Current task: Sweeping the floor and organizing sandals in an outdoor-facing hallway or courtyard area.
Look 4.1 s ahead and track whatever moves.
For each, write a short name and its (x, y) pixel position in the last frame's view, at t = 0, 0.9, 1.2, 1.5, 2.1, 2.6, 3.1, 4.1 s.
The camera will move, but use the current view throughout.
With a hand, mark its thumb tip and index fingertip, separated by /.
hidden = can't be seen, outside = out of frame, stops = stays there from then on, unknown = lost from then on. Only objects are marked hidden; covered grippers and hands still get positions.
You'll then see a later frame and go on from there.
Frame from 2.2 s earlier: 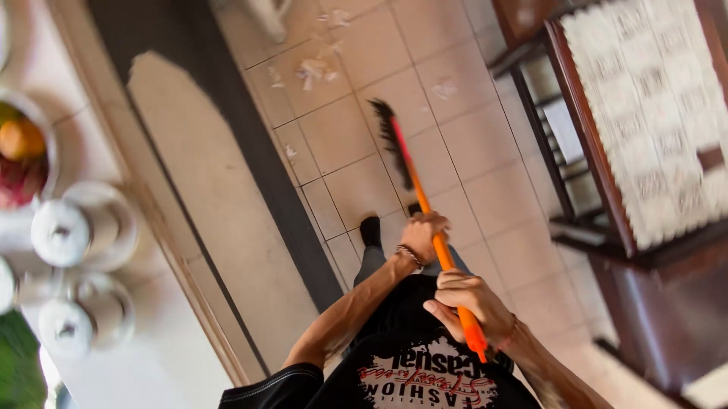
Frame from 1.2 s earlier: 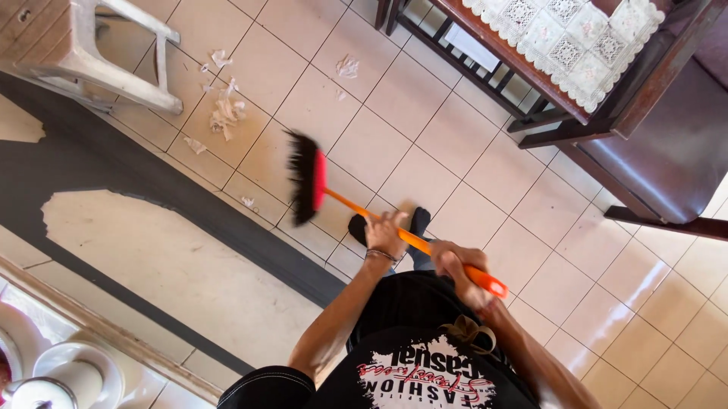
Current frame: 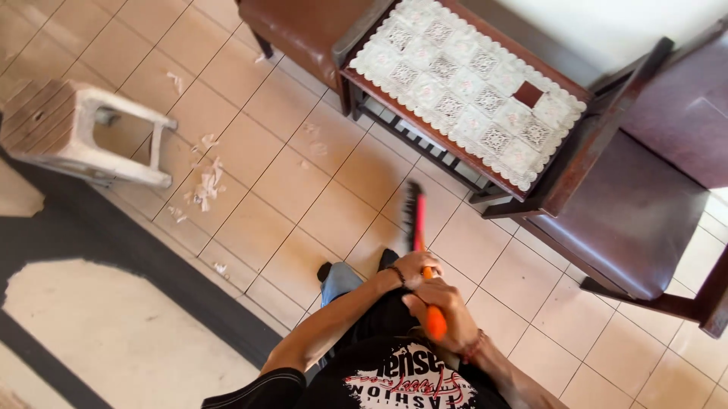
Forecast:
orange-handled broom with black bristles: (421, 250) (349, 172) (336, 160) (275, 167) (310, 151) (257, 153) (294, 122) (223, 46)
left hand: (432, 276)/(437, 273) (376, 209)/(384, 203) (341, 180)/(354, 172) (295, 176)/(296, 171) (329, 172)/(339, 163) (296, 177)/(297, 169) (316, 141)/(315, 134) (250, 70)/(250, 62)
right hand: (412, 295)/(418, 305) (351, 191)/(359, 206) (321, 159)/(322, 161) (262, 181)/(280, 180) (258, 159)/(275, 168) (271, 150)/(278, 161) (266, 126)/(280, 128) (189, 30)/(206, 34)

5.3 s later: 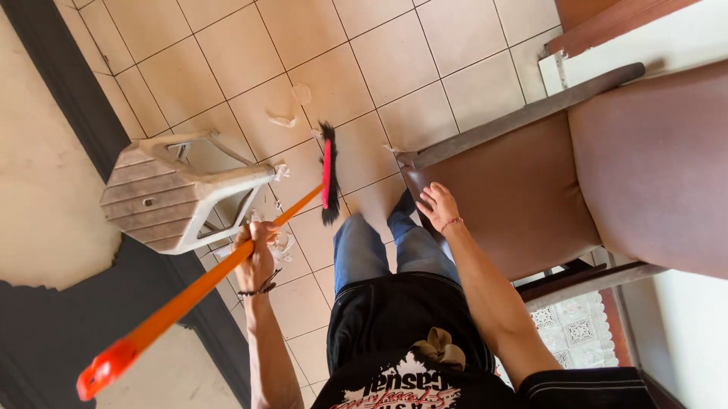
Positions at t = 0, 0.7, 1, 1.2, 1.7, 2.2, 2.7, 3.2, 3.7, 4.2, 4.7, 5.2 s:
orange-handled broom with black bristles: (267, 229) (287, 57) (319, 54) (326, 50) (355, 45) outside (244, 14) (270, 34) (277, 192) (192, 310) (157, 341) (146, 343)
brown leather wooden armchair: (546, 187) (530, 203) (529, 203) (528, 203) (529, 204) (529, 205) (529, 203) (494, 230) stops
left hand: (258, 222)/(273, 228) (259, 41)/(270, 66) (297, 37)/(307, 55) (316, 32)/(323, 50) (371, 40)/(369, 53) outside (226, 4)/(231, 21) (263, 25)/(264, 45) (297, 179)/(284, 194) (197, 296)/(200, 307) (155, 330)/(164, 334) (150, 335)/(150, 336)
right hand: (432, 185)/(430, 183) (414, 156)/(426, 174) (410, 158)/(425, 169) (407, 162)/(424, 170) (408, 161)/(423, 171) (411, 155)/(428, 165) (414, 151)/(427, 163) (418, 116)/(440, 108) (250, 258)/(239, 245) (172, 336)/(154, 319) (178, 230)/(173, 222) (169, 198)/(155, 190)

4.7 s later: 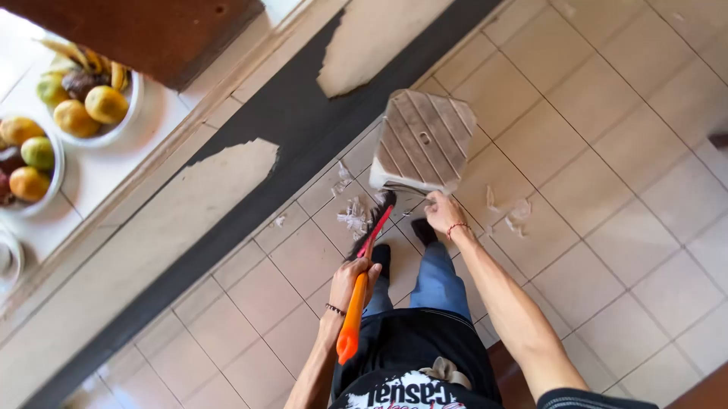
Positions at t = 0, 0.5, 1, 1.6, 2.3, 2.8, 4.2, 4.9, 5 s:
orange-handled broom with black bristles: (364, 268) (360, 260) (348, 291) (310, 367) outside outside outside stops
white plastic stool with brown top: (421, 145) (421, 143) (424, 143) (427, 160) (313, 225) (220, 294) (157, 349) stops
left hand: (379, 266)/(371, 270) (376, 267)/(373, 265) (360, 290)/(359, 289) (311, 371)/(311, 366) outside outside outside outside outside
right hand: (428, 208)/(430, 196) (425, 160)/(424, 141) (415, 162)/(429, 140) (415, 174)/(430, 157) (309, 249)/(318, 233) (221, 318)/(224, 299) (163, 372)/(163, 354) (168, 368)/(169, 349) (168, 366)/(165, 349)

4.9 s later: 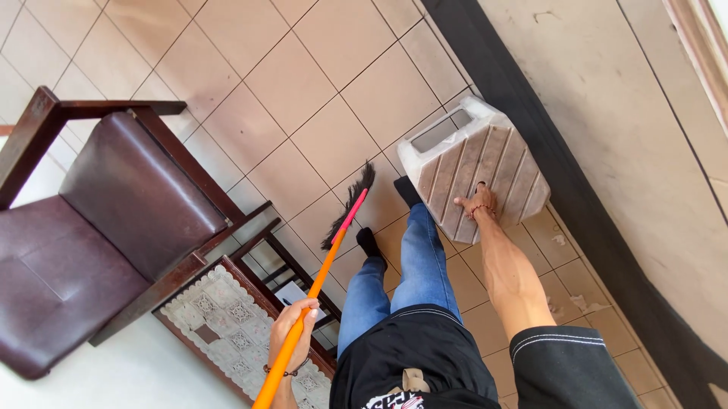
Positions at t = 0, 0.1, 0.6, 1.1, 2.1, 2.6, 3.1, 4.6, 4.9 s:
orange-handled broom with black bristles: (313, 295) (312, 293) (323, 325) (414, 396) outside (567, 383) outside outside outside
left hand: (314, 308)/(314, 300) (313, 310)/(312, 301) (333, 331)/(327, 327) (413, 371)/(408, 364) outside/(510, 404) (529, 353)/(533, 352) outside outside outside
right hand: (456, 198)/(476, 191) (458, 198)/(477, 187) (338, 392)/(337, 352) outside outside outside outside outside outside

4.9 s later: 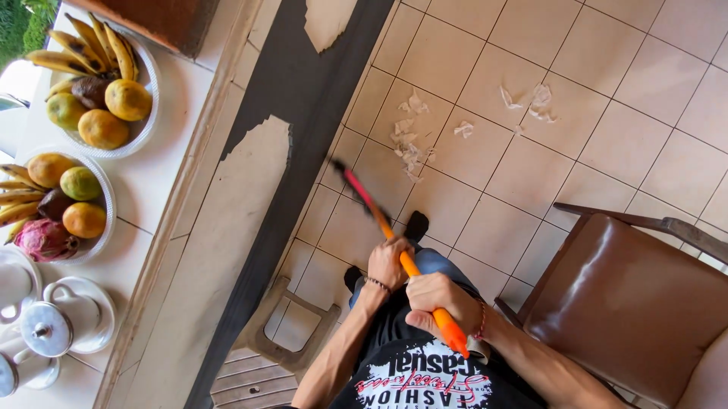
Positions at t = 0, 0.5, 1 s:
orange-handled broom with black bristles: (395, 244) (429, 198) (425, 230)
pile of white paper scraps: (408, 145) (435, 107) outside
left hand: (411, 252)/(409, 248) (433, 198)/(437, 191) (429, 226)/(424, 225)
right hand: (404, 316)/(433, 309) (412, 270)/(429, 267) (436, 280)/(461, 274)

